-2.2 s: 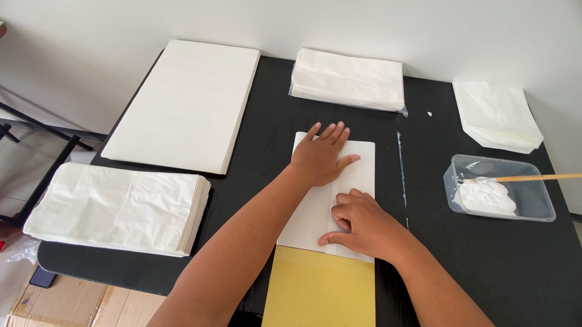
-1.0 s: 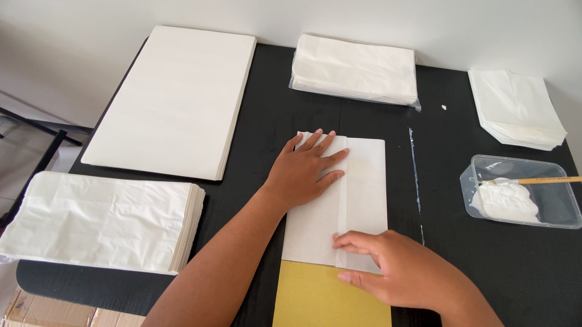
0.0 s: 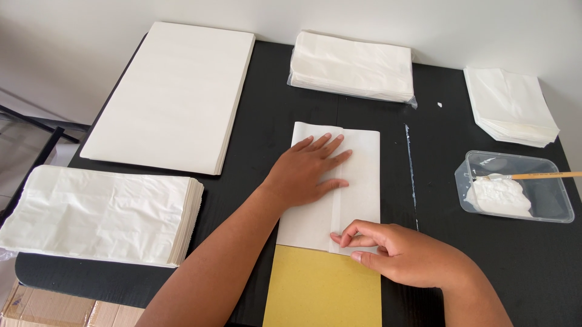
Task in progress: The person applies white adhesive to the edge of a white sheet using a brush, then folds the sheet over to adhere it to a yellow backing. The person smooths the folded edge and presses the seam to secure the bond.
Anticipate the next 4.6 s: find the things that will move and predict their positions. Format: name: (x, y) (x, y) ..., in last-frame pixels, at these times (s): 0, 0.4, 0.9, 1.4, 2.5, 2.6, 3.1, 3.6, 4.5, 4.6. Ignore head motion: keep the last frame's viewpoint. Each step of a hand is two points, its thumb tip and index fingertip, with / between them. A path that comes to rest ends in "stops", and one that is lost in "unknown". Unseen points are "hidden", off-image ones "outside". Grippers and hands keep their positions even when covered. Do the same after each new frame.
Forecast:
folded white paper sheet: (331, 186) (333, 184) (335, 184) (333, 182) (332, 185) (333, 184) (342, 192) (341, 188) stops
left hand: (344, 181)/(349, 151) (347, 183)/(349, 143) (356, 207)/(364, 163) (349, 205)/(361, 164) (361, 174)/(353, 134) (363, 166)/(353, 127) (359, 194)/(362, 157) (346, 203)/(353, 168) (345, 198)/(351, 163) (345, 198)/(351, 163)
right hand: (356, 253)/(344, 253) (335, 249)/(337, 250) (324, 280)/(348, 261) (326, 279)/(343, 253) (339, 270)/(346, 246) (339, 269)/(345, 244) (342, 284)/(347, 248) (329, 303)/(344, 277) (337, 285)/(342, 266) (337, 296)/(340, 273)

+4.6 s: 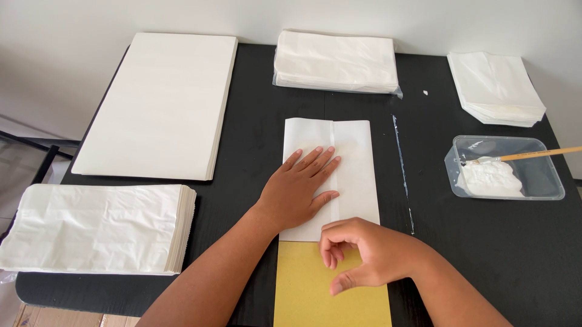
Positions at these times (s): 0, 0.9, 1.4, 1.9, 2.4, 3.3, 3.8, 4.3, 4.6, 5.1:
folded white paper sheet: (329, 179) (328, 179) (329, 183) (332, 191) (332, 190) (333, 192) (334, 193) (334, 196) stops
left hand: (335, 192)/(339, 157) (337, 188)/(339, 152) (322, 170)/(324, 151) (313, 163)/(310, 149) (342, 193)/(339, 164) (312, 165)/(310, 144) (316, 170)/(316, 150) (318, 174)/(319, 150) (316, 167)/(321, 152) (305, 150)/(304, 137)
right hand: (329, 288)/(333, 266) (338, 269)/(336, 253) (329, 228)/(326, 218) (357, 187)/(356, 157) (353, 186)/(352, 158) (351, 186)/(350, 153) (356, 175)/(361, 157) stops

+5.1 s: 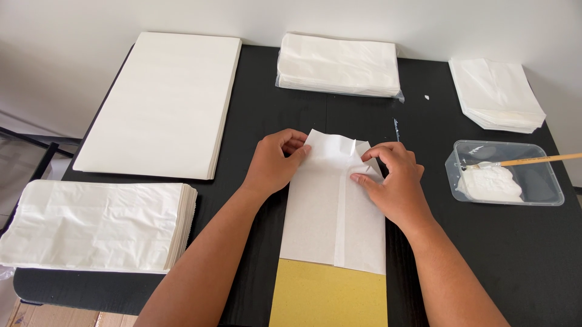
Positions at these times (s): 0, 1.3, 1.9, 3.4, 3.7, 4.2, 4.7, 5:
left hand: (307, 151)/(307, 138) (323, 178)/(331, 169) (324, 176)/(332, 167) (306, 184)/(330, 172) (308, 190)/(333, 175) (323, 177)/(334, 162) (338, 188)/(341, 164) (337, 190)/(341, 164)
right hand: (358, 177)/(362, 162) (356, 178)/(353, 169) (356, 175)/(350, 163) (359, 190)/(353, 182) (351, 197)/(351, 184) (356, 187)/(350, 185) (355, 191)/(348, 187) (350, 193)/(343, 172)

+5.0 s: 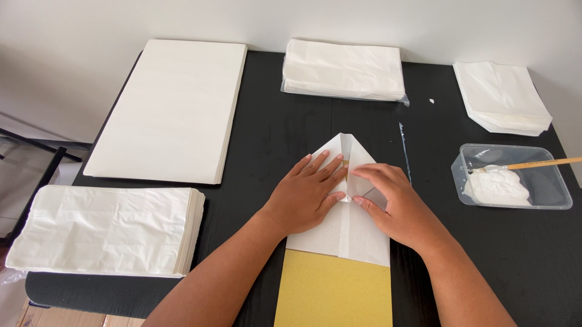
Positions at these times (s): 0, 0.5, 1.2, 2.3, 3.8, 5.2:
left hand: (344, 194)/(348, 168) (332, 191)/(344, 157) (334, 202)/(342, 159) (343, 194)/(348, 165) (333, 177)/(336, 150) (327, 182)/(330, 157)
right hand: (357, 197)/(349, 176) (353, 207)/(352, 198) (351, 211)/(350, 209) (360, 218)/(350, 211) (357, 218)/(367, 175) (359, 220)/(359, 179)

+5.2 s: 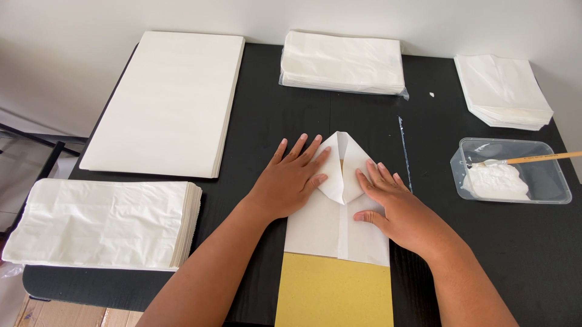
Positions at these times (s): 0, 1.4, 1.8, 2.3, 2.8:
left hand: (325, 176)/(329, 151) (340, 186)/(345, 154) (341, 203)/(349, 199) (350, 203)/(355, 193) (350, 187)/(356, 154)
right hand: (357, 214)/(358, 173) (351, 223)/(348, 201) (354, 216)/(345, 209) (364, 216)/(350, 198) (360, 216)/(348, 199)

